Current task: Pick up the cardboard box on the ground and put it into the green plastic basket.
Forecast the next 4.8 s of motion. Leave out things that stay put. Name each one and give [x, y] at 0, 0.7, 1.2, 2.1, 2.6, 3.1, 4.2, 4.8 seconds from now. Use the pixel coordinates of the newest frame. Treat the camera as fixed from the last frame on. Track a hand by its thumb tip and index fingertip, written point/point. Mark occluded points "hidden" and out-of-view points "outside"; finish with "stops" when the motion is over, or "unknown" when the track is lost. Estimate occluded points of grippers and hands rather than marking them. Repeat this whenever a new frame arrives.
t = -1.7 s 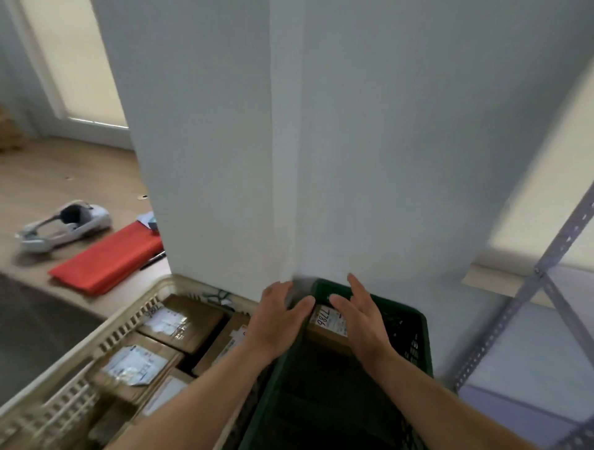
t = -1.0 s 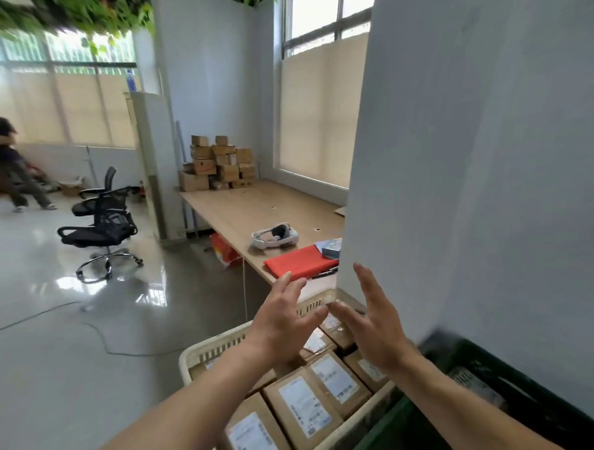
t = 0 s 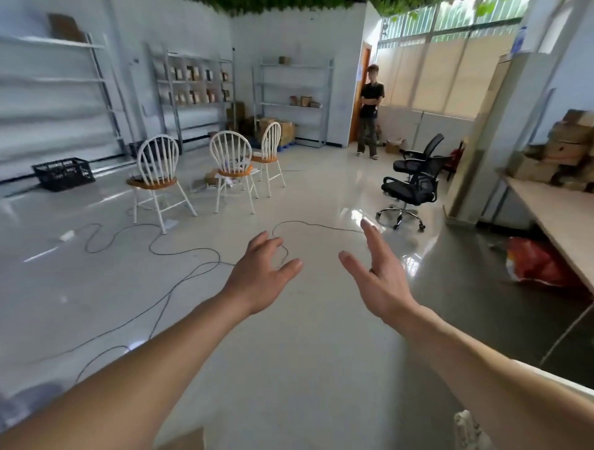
small cardboard box with blue-marked label: hidden [186, 448] [186, 448] [186, 448] [186, 448] [186, 448] [186, 448] [188, 428]
left hand: [298, 258]/[281, 236] [206, 303]/[184, 281] [171, 283]/[155, 271] [75, 278]/[60, 276] [95, 281]/[76, 290] [119, 309]/[105, 319] [171, 418]/[171, 429] [166, 422]/[175, 432]
right hand: [342, 251]/[361, 216] [276, 274]/[286, 231] [230, 250]/[244, 219] [136, 244]/[152, 227] [148, 252]/[157, 243] [156, 290]/[164, 280] [185, 420]/[196, 412] [197, 412]/[200, 421]

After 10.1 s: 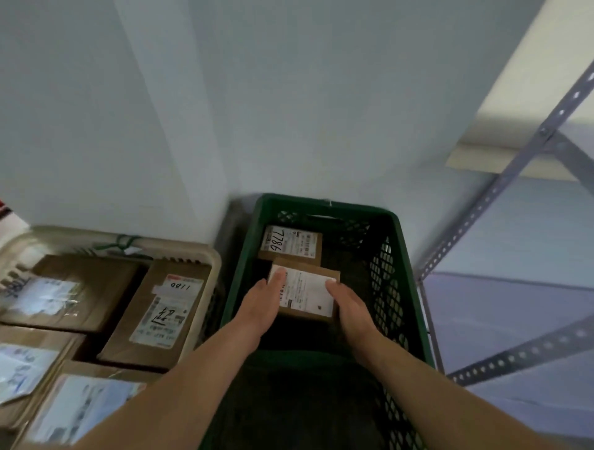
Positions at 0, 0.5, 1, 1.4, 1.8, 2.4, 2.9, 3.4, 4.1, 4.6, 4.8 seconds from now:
small cardboard box with blue-marked label: [304, 290] [283, 280] [291, 296] [291, 296] [291, 296] hidden hidden hidden hidden hidden hidden
left hand: [284, 263]/[287, 279] [286, 298]/[283, 279] [289, 282]/[288, 274] [249, 277]/[215, 249] unknown
right hand: [326, 284]/[319, 287] [303, 309]/[300, 292] [308, 277]/[306, 261] [275, 272]/[299, 210] unknown

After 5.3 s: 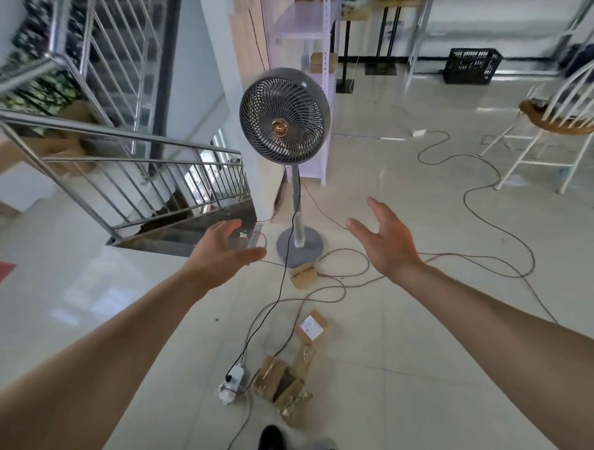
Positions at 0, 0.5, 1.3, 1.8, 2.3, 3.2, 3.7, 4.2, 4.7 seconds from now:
taped cardboard box with white label: [269, 378] [269, 378] [269, 378] [269, 378] [266, 374] [272, 363] [277, 369] [276, 372] [274, 367]
left hand: [265, 248]/[240, 216] [268, 253]/[251, 228] [237, 301]/[225, 293] [247, 362]/[244, 370] [258, 379]/[256, 378] [256, 364]/[261, 373] [256, 364]/[263, 374] [263, 384]/[264, 380] [266, 374]/[266, 370]
right hand: [348, 218]/[369, 197] [344, 224]/[363, 208] [272, 281]/[283, 271] [266, 344]/[275, 333] [264, 367]/[270, 349] [285, 350]/[288, 362] [299, 378]/[293, 374] [290, 364]/[291, 369] [288, 370]/[290, 365]

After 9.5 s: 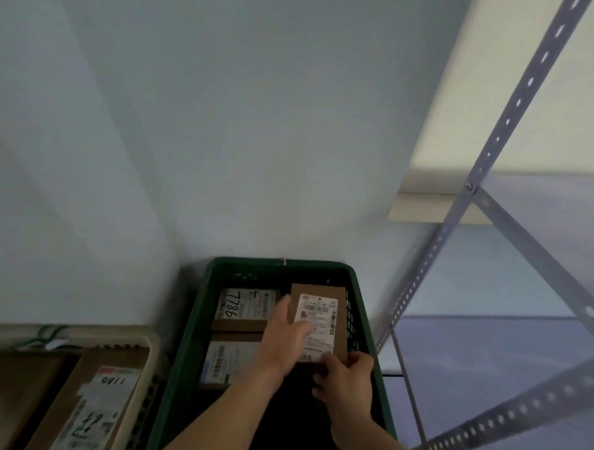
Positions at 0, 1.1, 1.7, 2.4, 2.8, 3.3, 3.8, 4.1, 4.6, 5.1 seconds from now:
left hand: [310, 327]/[306, 303] [270, 352]/[266, 319] outside unknown
right hand: [325, 357]/[340, 357] [301, 339]/[312, 323] outside/[23, 286] unknown

